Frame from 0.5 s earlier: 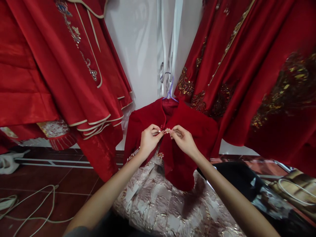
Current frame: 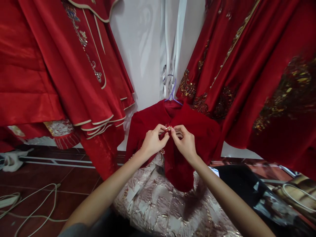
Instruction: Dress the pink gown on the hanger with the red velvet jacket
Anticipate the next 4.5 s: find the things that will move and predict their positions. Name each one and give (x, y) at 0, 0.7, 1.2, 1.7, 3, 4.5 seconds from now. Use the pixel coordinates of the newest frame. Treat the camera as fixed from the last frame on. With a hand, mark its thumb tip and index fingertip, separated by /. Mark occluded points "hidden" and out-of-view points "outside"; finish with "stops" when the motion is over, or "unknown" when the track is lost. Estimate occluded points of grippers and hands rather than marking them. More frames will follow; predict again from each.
left hand: (167, 134)/(168, 131) (171, 134)/(172, 133) (170, 134)/(171, 136) (173, 133)/(175, 133) (157, 153)/(157, 146) (155, 142)/(153, 139)
right hand: (172, 130)/(173, 131) (173, 133)/(175, 130) (174, 134)/(176, 132) (175, 139)/(178, 133) (163, 160)/(168, 155) (157, 140)/(154, 137)

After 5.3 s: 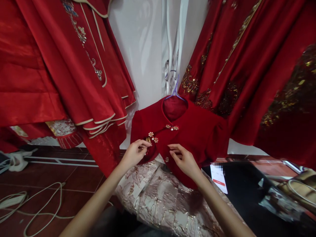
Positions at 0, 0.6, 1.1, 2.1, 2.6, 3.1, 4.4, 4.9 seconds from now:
left hand: (146, 148)/(151, 145) (149, 160)/(152, 156) (148, 156)/(149, 156) (149, 154)/(150, 154) (150, 155)/(151, 154) (146, 152)/(148, 150) (152, 157)/(153, 156) (152, 157)/(152, 156)
right hand: (171, 151)/(168, 146) (166, 163)/(166, 158) (155, 158)/(154, 155) (155, 153)/(154, 151) (155, 153)/(151, 150) (160, 159)/(155, 153) (156, 166)/(158, 153) (156, 166)/(157, 154)

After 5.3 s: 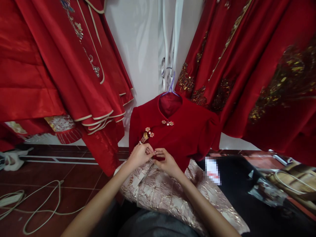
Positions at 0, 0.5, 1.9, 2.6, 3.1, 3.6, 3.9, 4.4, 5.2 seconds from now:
red velvet jacket: (174, 132) (174, 133) (179, 132) (174, 116) (172, 110) (157, 137) (143, 164) (138, 161) (138, 161)
pink brocade gown: (165, 188) (165, 188) (165, 188) (165, 188) (165, 188) (170, 169) (173, 170) (174, 167) (171, 176)
left hand: (153, 154)/(153, 153) (151, 138)/(152, 138) (171, 125)/(173, 125) (142, 121)/(142, 103) (136, 107)/(137, 107) unknown
right hand: (153, 161)/(156, 151) (163, 163)/(164, 158) (183, 168)/(180, 161) (173, 129)/(191, 119) (197, 114)/(209, 110) (205, 114)/(207, 116) (207, 113)/(206, 112) (206, 114)/(203, 107) (216, 121)/(215, 118)

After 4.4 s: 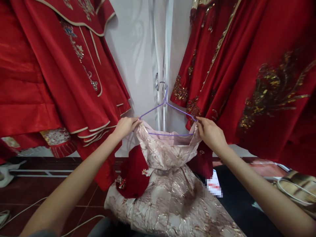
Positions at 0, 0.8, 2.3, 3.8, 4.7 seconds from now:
red velvet jacket: (134, 172) (134, 172) (134, 172) (134, 172) (124, 160)
pink brocade gown: (169, 181) (168, 190) (169, 192) (166, 180) (165, 182)
purple wire hanger: (166, 107) (166, 107) (162, 112) (164, 107) (164, 108)
left hand: (141, 122)/(140, 122) (137, 145)/(134, 151) (175, 148)/(170, 147) (136, 120)/(137, 123) (138, 139)/(140, 141)
right hand: (199, 124)/(196, 118) (210, 131)/(209, 128) (192, 120)/(191, 112) (193, 115)/(192, 114) (192, 113)/(191, 120)

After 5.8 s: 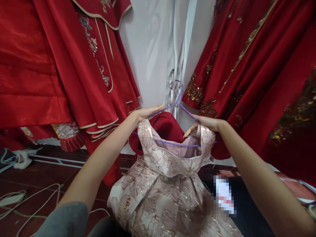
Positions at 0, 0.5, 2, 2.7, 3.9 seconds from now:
red velvet jacket: (165, 128) (174, 126) (179, 128) (187, 145) (186, 150)
right hand: (189, 114)/(189, 127) (192, 114)/(195, 122) (221, 130)/(229, 138) (182, 138)/(187, 143) (178, 138)/(178, 135)

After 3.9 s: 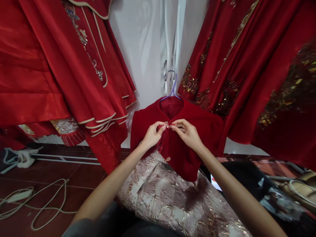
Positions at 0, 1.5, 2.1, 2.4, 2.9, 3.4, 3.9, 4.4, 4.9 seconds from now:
left hand: (166, 127)/(168, 127) (171, 129)/(170, 128) (172, 130)/(173, 127) (168, 145)/(168, 136) (156, 140)/(166, 140) (162, 152)/(164, 151) (151, 143)/(153, 136) (152, 141)/(152, 136) (151, 136)/(151, 134)
right hand: (173, 128)/(174, 125) (173, 127)/(174, 124) (174, 130)/(176, 122) (169, 150)/(174, 143) (162, 160)/(160, 147) (162, 153)/(165, 150) (167, 149)/(170, 146) (157, 138)/(156, 136) (155, 135)/(154, 133)

